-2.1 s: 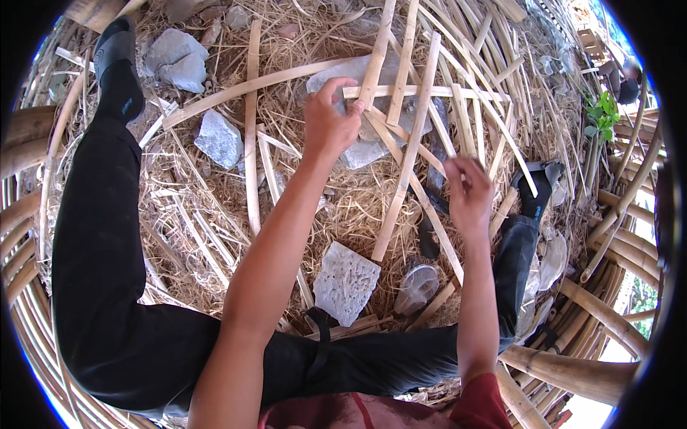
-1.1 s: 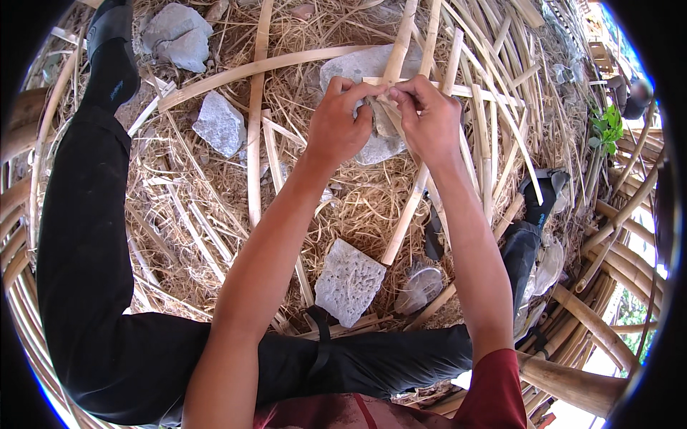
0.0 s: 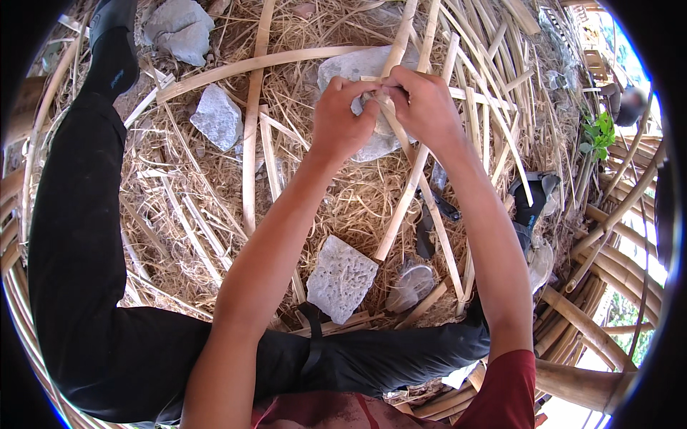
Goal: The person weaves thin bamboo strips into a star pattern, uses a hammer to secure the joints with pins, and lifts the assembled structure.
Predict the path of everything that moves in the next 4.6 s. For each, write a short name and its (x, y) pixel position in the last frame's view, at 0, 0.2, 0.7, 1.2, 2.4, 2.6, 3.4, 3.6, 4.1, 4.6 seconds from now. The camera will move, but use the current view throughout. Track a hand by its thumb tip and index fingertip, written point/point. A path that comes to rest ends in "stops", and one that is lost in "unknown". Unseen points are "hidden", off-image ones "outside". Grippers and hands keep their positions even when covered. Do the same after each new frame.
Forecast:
woven bamboo star frame: (447, 92) (445, 92) (448, 95) (451, 95) (433, 92) (463, 92) (445, 91) (438, 88) stops
black claw hammer: (444, 206) (444, 206) (444, 206) (444, 206) (429, 202) (449, 203) (443, 102) (440, 74) (419, 89) (432, 79)
single bamboo strip: (426, 193) (425, 193) (430, 202) (432, 208) (417, 200) (445, 219) (426, 195) (422, 192) stops
left hand: (379, 102)/(377, 88) (380, 97)/(375, 87) (383, 95)/(381, 90) (382, 93)/(379, 88) (376, 100)/(375, 96) (396, 99)/(395, 95) (387, 93)/(385, 89) stops
right hand: (392, 89)/(392, 85) (394, 89)/(392, 85) (392, 89)/(393, 88) (391, 89)/(392, 91) (434, 207)/(433, 190) (450, 217)/(451, 195) (445, 129)/(453, 116) (446, 109)/(457, 88) (440, 110)/(448, 86) (436, 118)/(447, 99)

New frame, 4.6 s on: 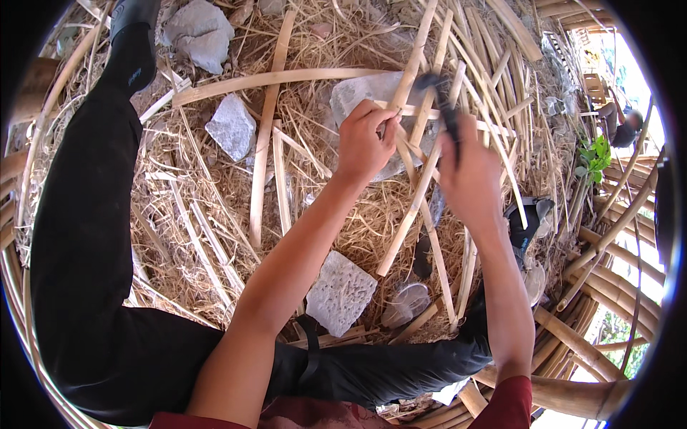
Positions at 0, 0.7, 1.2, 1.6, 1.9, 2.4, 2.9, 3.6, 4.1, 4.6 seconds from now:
black claw hammer: (447, 113) (458, 109) (432, 111) (462, 96) (425, 133) (425, 132) (424, 121) (420, 124) (432, 104) (431, 114)
right hand: (443, 145)/(454, 127) (451, 131)/(457, 107) (451, 129)/(456, 110) (468, 112)/(473, 106) (440, 143)/(442, 139) (439, 153)/(447, 125) (443, 139)/(450, 111) (439, 136)/(444, 111) (447, 130)/(448, 102) (447, 132)/(453, 101)

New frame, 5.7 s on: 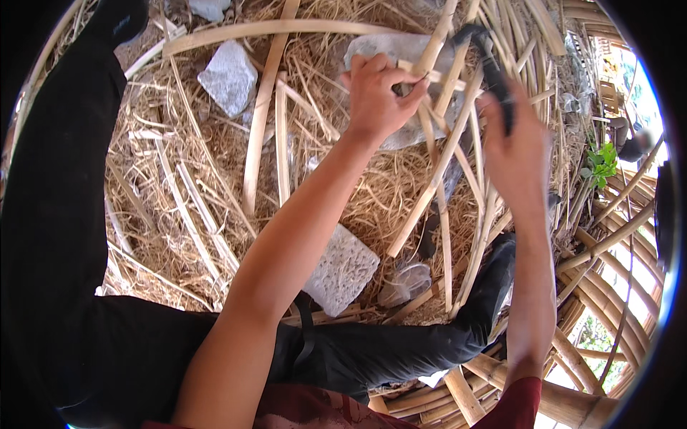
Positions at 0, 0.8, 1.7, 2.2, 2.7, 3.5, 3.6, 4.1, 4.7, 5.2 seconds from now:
black claw hammer: (493, 75) (515, 72) (526, 85) (515, 72) (483, 79) (511, 67) (492, 68) (533, 75) (515, 79) (533, 78)
left hand: (427, 83)/(413, 80) (424, 89)/(414, 84) (426, 88)/(415, 82) (426, 90)/(415, 81) (417, 95)/(414, 81) (412, 95)/(415, 82) (407, 95)/(414, 83) (410, 90)/(412, 81) (407, 91)/(412, 82) (404, 91)/(408, 82)
right hand: (489, 101)/(500, 72) (502, 98)/(515, 81) (488, 105)/(497, 105) (495, 97)/(503, 101) (483, 88)/(485, 106) (499, 80)/(503, 93) (499, 78)/(504, 92) (493, 90)/(496, 96) (474, 97)/(485, 102) (479, 92)/(485, 103)

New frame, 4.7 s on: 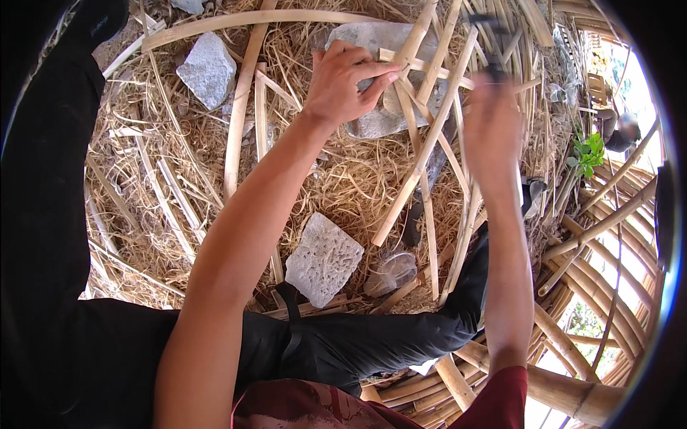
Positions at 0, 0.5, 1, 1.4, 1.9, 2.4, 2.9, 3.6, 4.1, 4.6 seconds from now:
woven bamboo star frame: (455, 80) (452, 79) (447, 76) (452, 78) (458, 83) (457, 81) (477, 78) (474, 73) (486, 79) (465, 69)
black claw hammer: (495, 62) (515, 61) (511, 60) (491, 57) (457, 86) (438, 215) (410, 214) stops
single bamboo strip: (426, 186) (423, 187) (418, 185) (420, 184) (423, 186) (417, 187) (429, 164) (423, 157) (458, 171) (400, 202)
left hand: (385, 79)/(390, 70) (383, 79)/(386, 70) (384, 76)/(385, 70) (391, 75)/(384, 72) (391, 76)/(380, 75) (393, 73)/(388, 49) (411, 62)/(411, 33) (404, 47)/(408, 23) (424, 43)/(424, 24) (416, 70)/(415, 70)
right hand: (453, 82)/(466, 87) (458, 77)/(465, 89) (482, 75)/(480, 91) (472, 73)/(475, 92) (454, 101)/(461, 114) (452, 218)/(467, 210) (425, 229)/(425, 222) (417, 223)/(418, 209) (462, 214)/(460, 229) (433, 198)/(438, 199)

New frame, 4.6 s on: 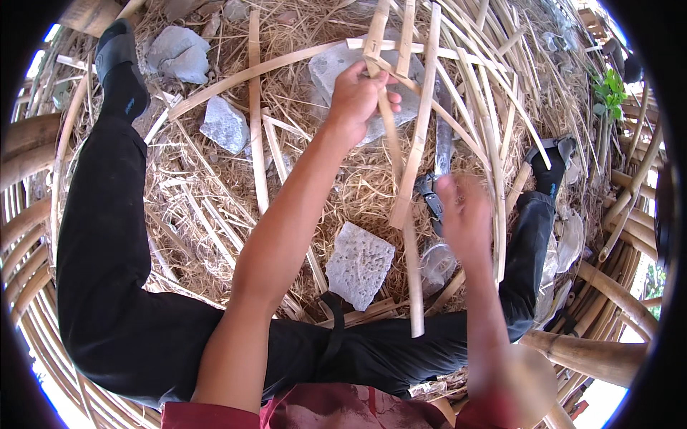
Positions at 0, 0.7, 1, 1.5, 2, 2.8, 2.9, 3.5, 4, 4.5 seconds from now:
woven bamboo star frame: (433, 51) (477, 24) (486, 21) (440, 46) (491, 40) (434, 54) (434, 51) (426, 57) stops
single bamboo strip: (404, 188) (323, 165) (348, 153) (295, 167) stops
small tan stone: (376, 98) (376, 98) (376, 98) (376, 98) (362, 76) (363, 76) (358, 76) (345, 75) (349, 74) (362, 83)
left hand: (390, 70)/(393, 71) (404, 13)/(403, 17) (373, 6)/(371, 14) (382, 115)/(349, 64) (378, 99)/(347, 47) (368, 100)/(351, 54) (363, 99)/(350, 58) (364, 88)/(339, 62) (373, 88)/(341, 63) (386, 94)/(359, 64)
right hand: (445, 180)/(455, 182) (493, 135)/(508, 105) (502, 134)/(515, 102) (483, 146)/(487, 104) (532, 135)/(532, 95) (488, 154)/(492, 107) (485, 152)/(492, 107) (473, 150)/(481, 111) stops

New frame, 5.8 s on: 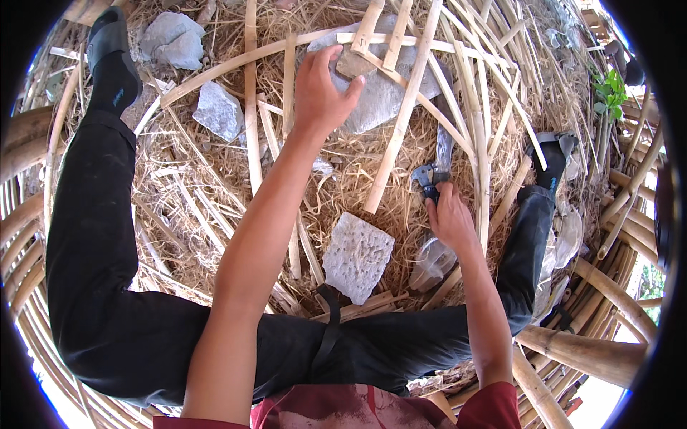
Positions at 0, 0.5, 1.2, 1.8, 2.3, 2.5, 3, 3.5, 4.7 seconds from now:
black claw hammer: (430, 191) (425, 188) (450, 117) (386, 51) (384, 52) (384, 53) (394, 48) (385, 45) (385, 34)
small tan stone: (355, 64) (353, 63) (355, 64) (343, 59) (341, 65) (344, 62) (342, 68) (352, 65) (355, 66)
left hand: (357, 76)/(338, 48) (308, 74)/(301, 74) (362, 75)/(337, 52) (355, 78)/(313, 33) (359, 81)/(321, 48) (366, 79)/(326, 46) (344, 69)/(329, 57) (353, 48)/(340, 34) (356, 52)/(344, 33)
right hand: (430, 202)/(440, 188) (424, 199)/(435, 180) (442, 127)/(449, 114) (378, 61)/(394, 47) (379, 61)/(392, 44) (376, 60)/(391, 43) (371, 51)/(396, 41) (367, 53)/(393, 36) (390, 41)/(408, 44)

